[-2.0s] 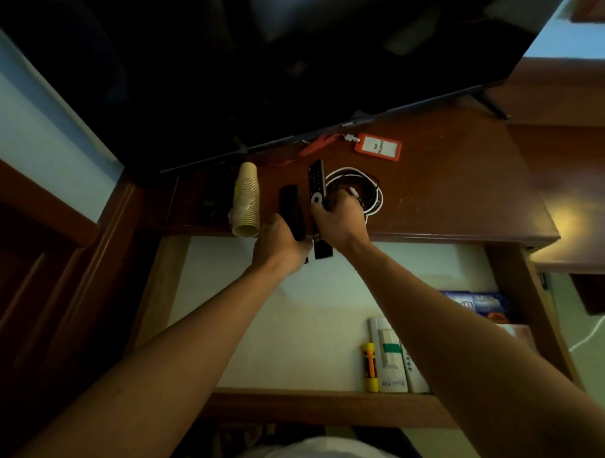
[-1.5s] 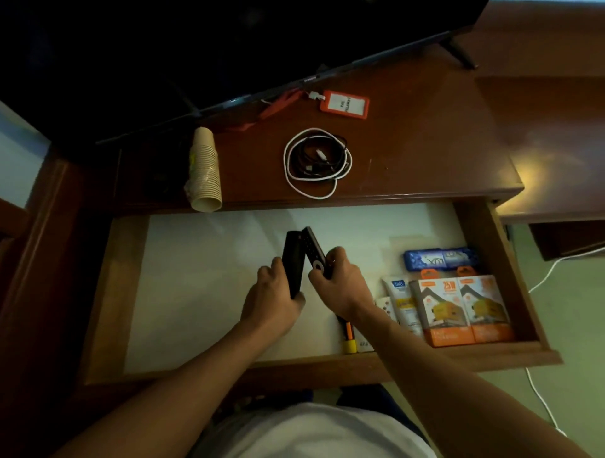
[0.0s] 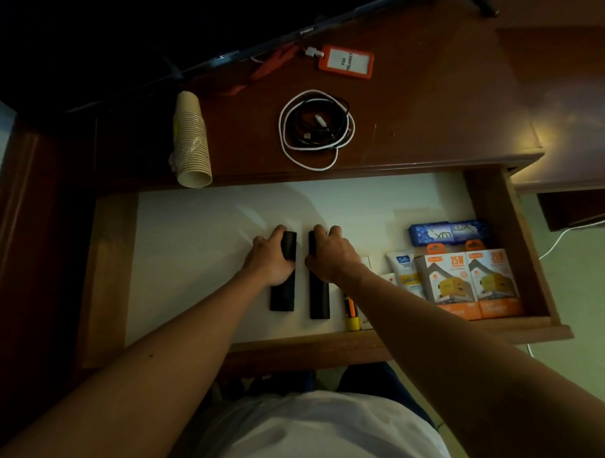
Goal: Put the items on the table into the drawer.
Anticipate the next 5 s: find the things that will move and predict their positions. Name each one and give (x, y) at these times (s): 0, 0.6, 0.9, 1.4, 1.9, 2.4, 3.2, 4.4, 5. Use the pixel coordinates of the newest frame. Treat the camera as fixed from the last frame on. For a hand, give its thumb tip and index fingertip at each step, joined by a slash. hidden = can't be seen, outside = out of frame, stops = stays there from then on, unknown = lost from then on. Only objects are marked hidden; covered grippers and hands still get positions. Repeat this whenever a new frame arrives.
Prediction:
black remote control: (285, 272) (296, 286) (307, 294) (312, 294) stops
black remote control with silver ring: (319, 276) (329, 288) stops
stack of paper cups: (191, 141) (191, 141) (191, 141) (191, 141) (191, 141) (191, 141) (190, 139) (238, 204) (287, 291)
rounded black case: (146, 136) (146, 136) (146, 136) (146, 136) (146, 136) (146, 136) (146, 136) (184, 162) (248, 272)
left hand: (296, 261)/(285, 227) (305, 276)/(292, 242) (316, 284)/(305, 248) (318, 283)/(305, 246) (319, 285)/(303, 246) (316, 276)/(296, 244) (206, 179)/(191, 154) (201, 190)/(177, 167) (254, 295)/(240, 273)
right hand: (309, 256)/(318, 231) (319, 272)/(324, 246) (322, 262)/(327, 243) (324, 264)/(326, 247) (325, 269)/(326, 249) (339, 264)/(337, 247) (237, 164)/(241, 168) (215, 211)/(247, 182) (270, 294)/(293, 258)

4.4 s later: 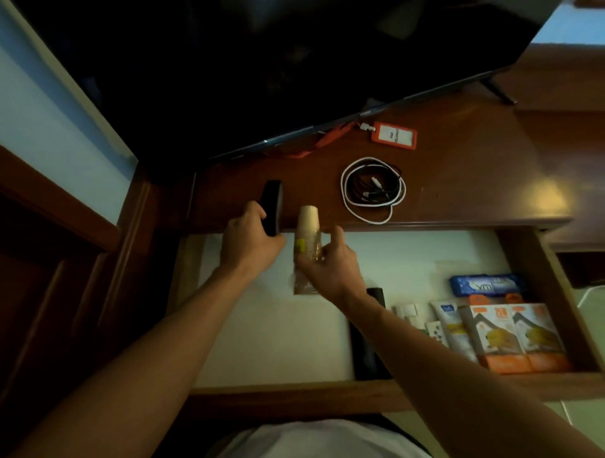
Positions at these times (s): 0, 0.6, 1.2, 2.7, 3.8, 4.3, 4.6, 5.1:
stack of paper cups: (307, 249) (340, 333) (344, 337) stops
rounded black case: (270, 212) (308, 312) (313, 326) (319, 339) stops
left hand: (282, 236)/(265, 216) (314, 335)/(300, 313) (316, 322)/(309, 289) (324, 293)/(324, 270) (341, 196)/(324, 172) stops
right hand: (296, 255)/(322, 231) (329, 334)/(348, 301) (334, 313)/(350, 289) (346, 281)/(354, 271) (373, 181)/(389, 167) (380, 178)/(389, 172) (384, 176)/(388, 172) (396, 173)/(401, 163)

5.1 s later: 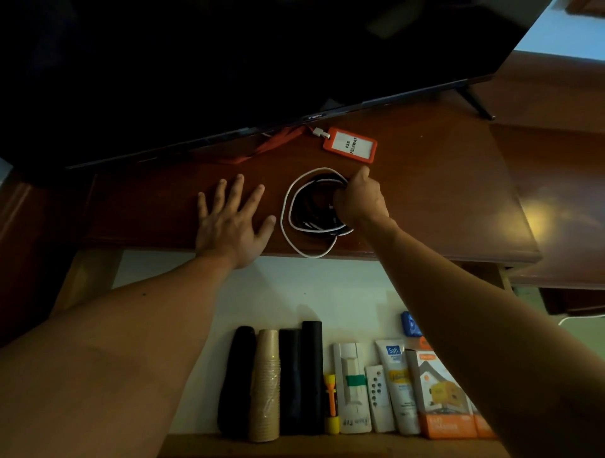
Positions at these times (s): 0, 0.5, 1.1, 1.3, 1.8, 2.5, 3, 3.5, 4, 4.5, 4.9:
coiled black and white cables: (318, 208) (313, 206) (325, 209) (328, 213) (332, 217) (328, 222) (332, 214) (344, 266) (370, 303) (354, 299) (359, 299)
right hand: (341, 191)/(350, 179) (290, 246)/(300, 222) (336, 239)/(336, 229) (342, 242)/(358, 223) (341, 201)/(373, 199) (352, 210)/(362, 194) (358, 197)/(362, 186) (376, 247)/(366, 248) (389, 286)/(384, 289) (348, 285)/(372, 267) (323, 304)/(359, 267)

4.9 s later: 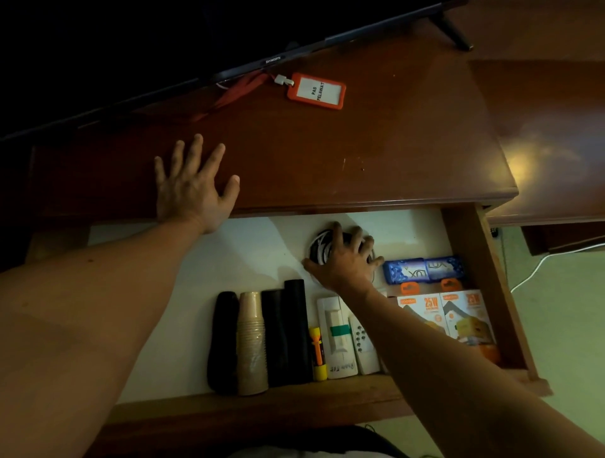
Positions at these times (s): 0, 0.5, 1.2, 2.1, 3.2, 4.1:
orange badge holder with lanyard: (317, 91) (317, 91) (317, 91) (317, 155) (340, 132) (341, 202)
left hand: (235, 176)/(218, 144) (235, 177)/(218, 144) (235, 175)/(217, 143) (234, 178)/(218, 145) (330, 199)/(319, 225) (339, 247)/(342, 251)
right hand: (302, 262)/(337, 221) (309, 267)/(338, 226) (314, 188)/(321, 193) (312, 160)/(324, 130) (364, 124)/(360, 101) (360, 188)/(351, 172)

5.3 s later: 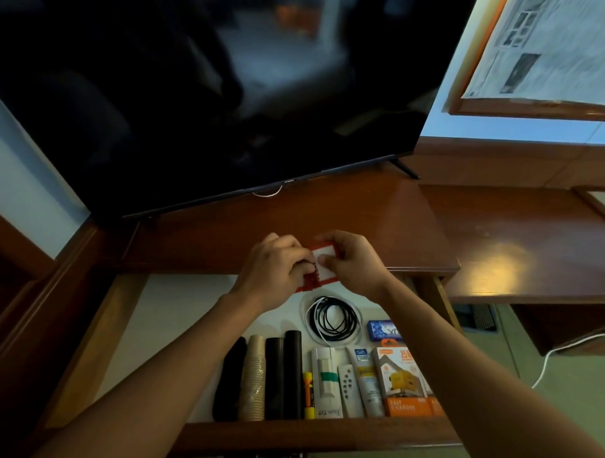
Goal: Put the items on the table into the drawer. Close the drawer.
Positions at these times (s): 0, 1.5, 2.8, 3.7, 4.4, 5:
orange badge holder with lanyard: (319, 266) (280, 304) (273, 316) (276, 321) stops
left hand: (311, 264)/(312, 259) (263, 254)/(252, 233) (262, 254)/(251, 235) (254, 328)/(252, 301) outside/(231, 411) (233, 429)/(209, 372)
right hand: (321, 257)/(316, 240) (282, 306)/(288, 296) (276, 317)/(276, 302) (299, 336)/(300, 326) outside/(334, 397) (324, 435)/(343, 376)

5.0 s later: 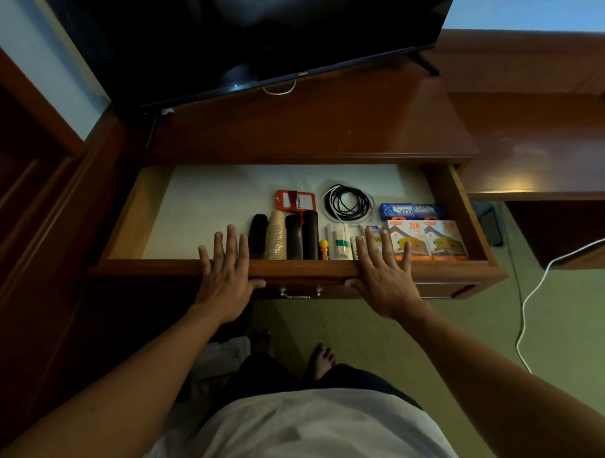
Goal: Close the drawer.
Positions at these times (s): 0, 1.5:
wooden drawer: (295, 219) (301, 182)
left hand: (265, 279)/(241, 233) (270, 174)/(263, 135)
right hand: (345, 280)/(362, 238) (335, 168)/(344, 132)

